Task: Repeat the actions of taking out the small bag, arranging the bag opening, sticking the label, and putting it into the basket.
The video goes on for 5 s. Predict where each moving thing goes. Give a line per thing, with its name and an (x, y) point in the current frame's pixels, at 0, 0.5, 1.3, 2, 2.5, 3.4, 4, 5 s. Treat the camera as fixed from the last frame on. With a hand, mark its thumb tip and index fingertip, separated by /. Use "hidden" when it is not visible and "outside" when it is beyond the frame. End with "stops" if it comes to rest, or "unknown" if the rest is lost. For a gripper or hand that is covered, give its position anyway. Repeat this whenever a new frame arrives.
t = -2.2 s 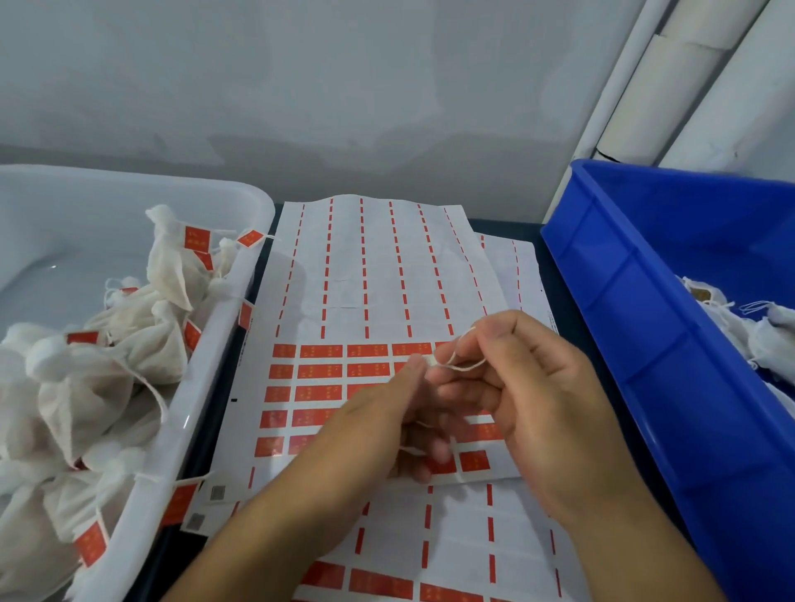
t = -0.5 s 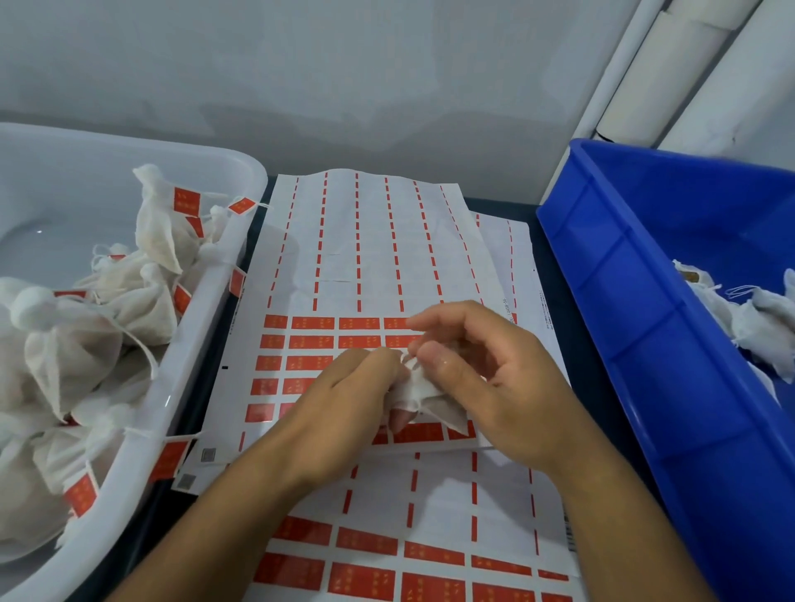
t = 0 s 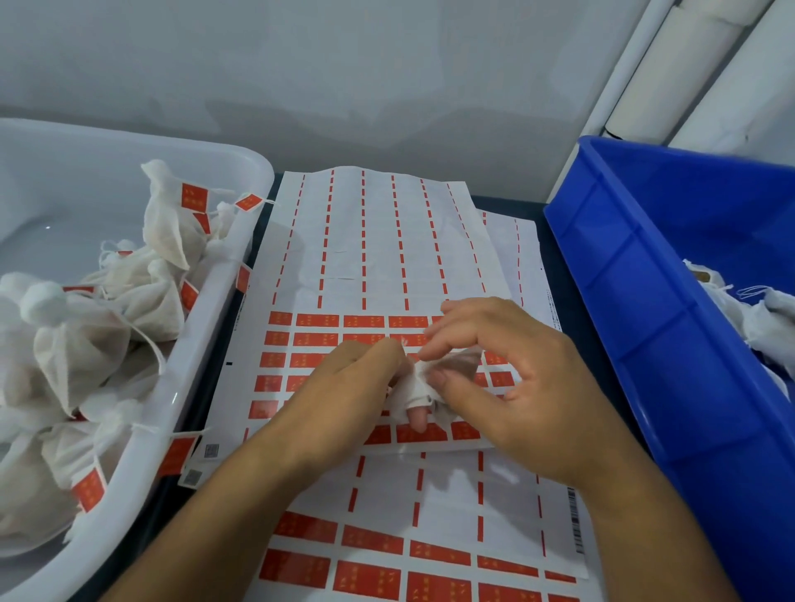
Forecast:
small white drawstring bag: (432, 381) (442, 386) (473, 357) (453, 363) (458, 375) (463, 378) (474, 359) (353, 381)
white sheet of red labels: (360, 302) (360, 302) (360, 302) (360, 302) (360, 302) (360, 302) (360, 302) (380, 305)
right hand: (427, 376)/(423, 361) (426, 400)/(412, 368) (461, 322)/(452, 324) (454, 321)/(424, 335) (443, 329)/(419, 334) (441, 325)/(429, 353) (415, 362)/(418, 302) (517, 367)/(541, 376)

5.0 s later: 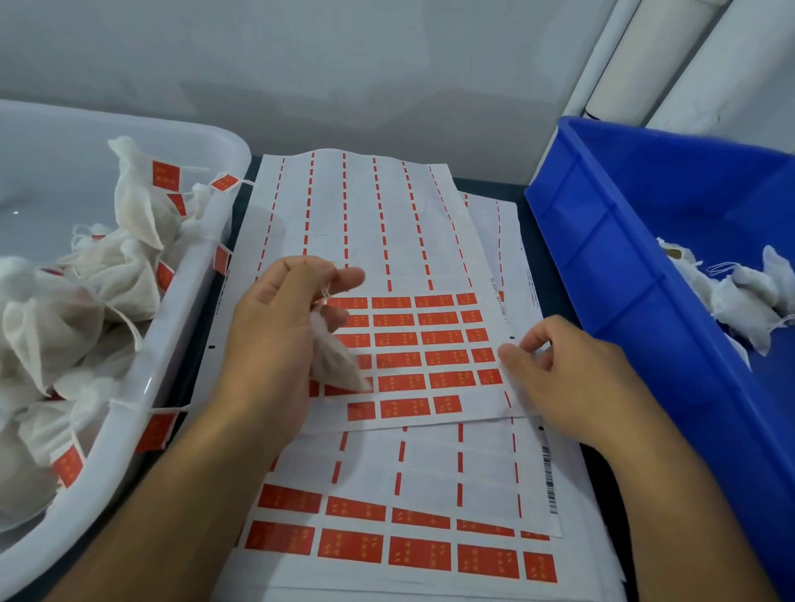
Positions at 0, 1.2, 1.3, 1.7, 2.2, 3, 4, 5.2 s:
small white drawstring bag: (333, 355) (331, 297) stops
red label sticker: (447, 403) (447, 403) (447, 403) (425, 351) hidden hidden (429, 358) (421, 362)
left hand: (321, 259)/(347, 258) (453, 369)/(447, 331) (445, 364)/(444, 334) (445, 366)/(437, 349) (433, 354)/(434, 364) (437, 363)/(438, 359) (433, 360)/(434, 353) (440, 374)/(438, 370)
right hand: (496, 343)/(519, 351) (461, 345)/(458, 315) (461, 338)/(457, 312) (455, 337)/(463, 314) (448, 347)/(458, 316) (444, 347)/(449, 319) (447, 354)/(453, 326) (435, 359)/(456, 325)

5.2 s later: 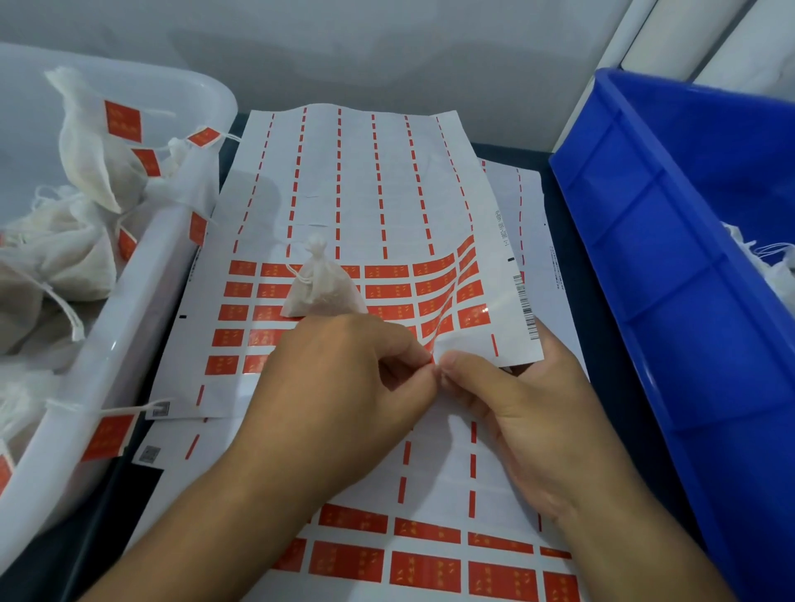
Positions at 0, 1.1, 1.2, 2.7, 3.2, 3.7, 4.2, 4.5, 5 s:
small white drawstring bag: (323, 284) (323, 284) (323, 284) (412, 353) (405, 361) (399, 386) (387, 403) (387, 403) (394, 389)
red label sticker: (430, 351) (403, 319) (411, 312) (483, 257) (442, 276) (476, 293) (453, 281) (418, 327) (441, 305)
left hand: (453, 367)/(450, 362) (404, 302)/(402, 324) (412, 304)/(406, 322) (424, 337)/(431, 299) (421, 277)/(435, 289) (422, 317)/(435, 275) (371, 256)/(369, 216) (414, 391)/(411, 321) (406, 359)/(387, 315)
right hand: (446, 349)/(472, 310) (491, 352)/(529, 274) (496, 345)/(527, 273) (496, 271)/(496, 273) (451, 303)/(450, 303) (482, 283)/(459, 278) (467, 281)/(460, 271) (425, 319)/(415, 329) (444, 298)/(431, 305)

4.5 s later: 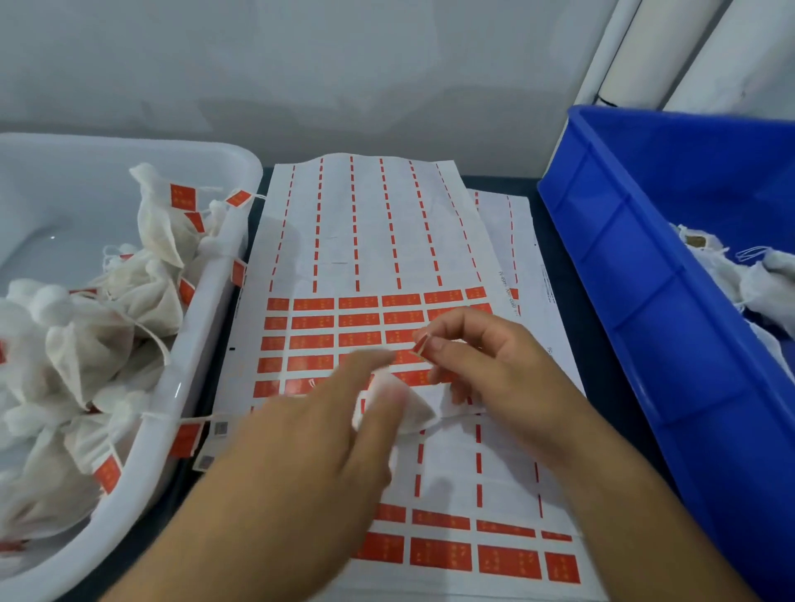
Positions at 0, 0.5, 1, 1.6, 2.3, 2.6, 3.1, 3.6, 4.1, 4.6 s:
small white drawstring bag: (404, 405) (406, 395) (417, 383) (413, 412) (417, 406) (417, 408) (436, 401) (403, 360) (386, 360) (406, 356)
red label sticker: (422, 343) (441, 323) (443, 309) (425, 328) (420, 332) (423, 334) (452, 303) (450, 301) (430, 310) (452, 306)
left hand: (417, 388)/(415, 337) (413, 368)/(397, 334) (415, 345)/(433, 322) (440, 360)/(447, 314) (430, 341)/(428, 280) (444, 345)/(436, 288) (450, 348)/(430, 302) (456, 319)/(460, 307) (431, 318)/(436, 328) (451, 345)/(438, 315)
right hand: (428, 335)/(420, 344) (443, 317)/(433, 323) (452, 308)/(448, 298) (438, 333)/(463, 323) (437, 329)/(448, 301) (437, 331)/(440, 324) (467, 301)/(490, 291) (461, 307)/(487, 311) (450, 313)/(445, 278) (467, 290)/(459, 289)

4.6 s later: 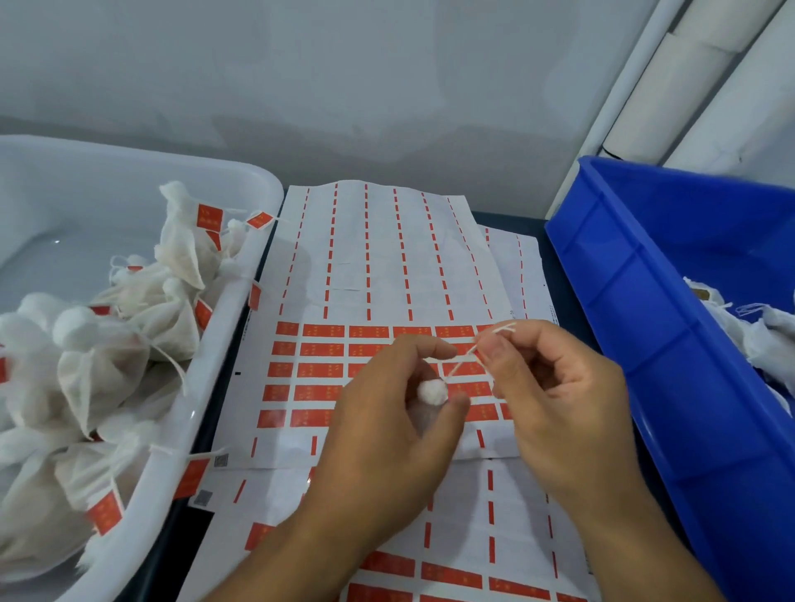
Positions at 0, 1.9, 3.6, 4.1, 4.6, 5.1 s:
small white drawstring bag: hidden hidden hidden (400, 372) (418, 391) (425, 407)

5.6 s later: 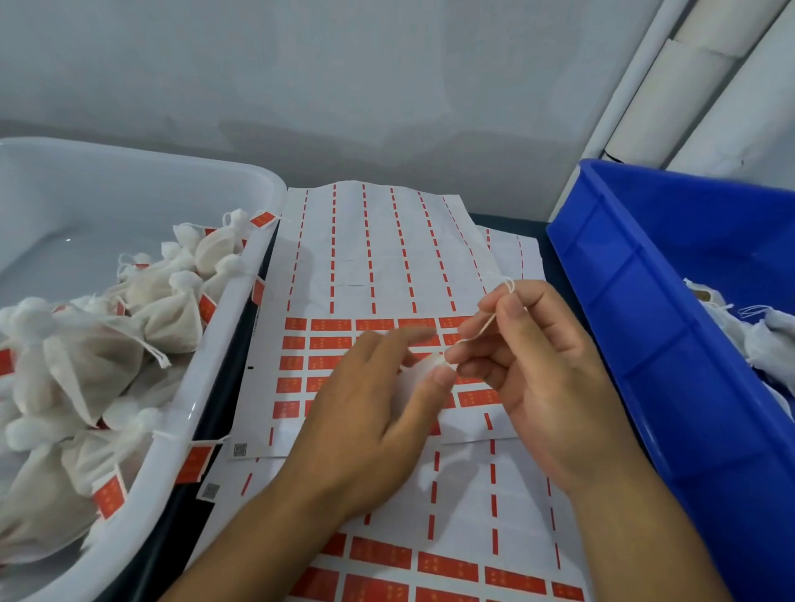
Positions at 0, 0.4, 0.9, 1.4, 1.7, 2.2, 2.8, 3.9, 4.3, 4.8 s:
small white drawstring bag: (416, 382) (418, 398) (372, 332) (415, 371) (448, 381) (443, 405) (431, 405) (447, 378) (438, 395) (448, 404)
left hand: (456, 373)/(444, 336) (410, 337)/(471, 392) (370, 317)/(412, 345) (444, 400)/(424, 427) (451, 393)/(453, 431) (408, 371)/(428, 431) (403, 351)/(422, 382) (440, 366)/(438, 366) (424, 359)/(427, 367) (438, 363)/(436, 377)
right hand: (512, 295)/(479, 310) (492, 325)/(456, 331) (390, 396)/(380, 409) (443, 339)/(431, 350) (422, 374)/(405, 373) (435, 377)/(438, 358) (419, 416)/(401, 374) (439, 351)/(424, 361) (451, 356)/(415, 359) (448, 368)/(429, 383)

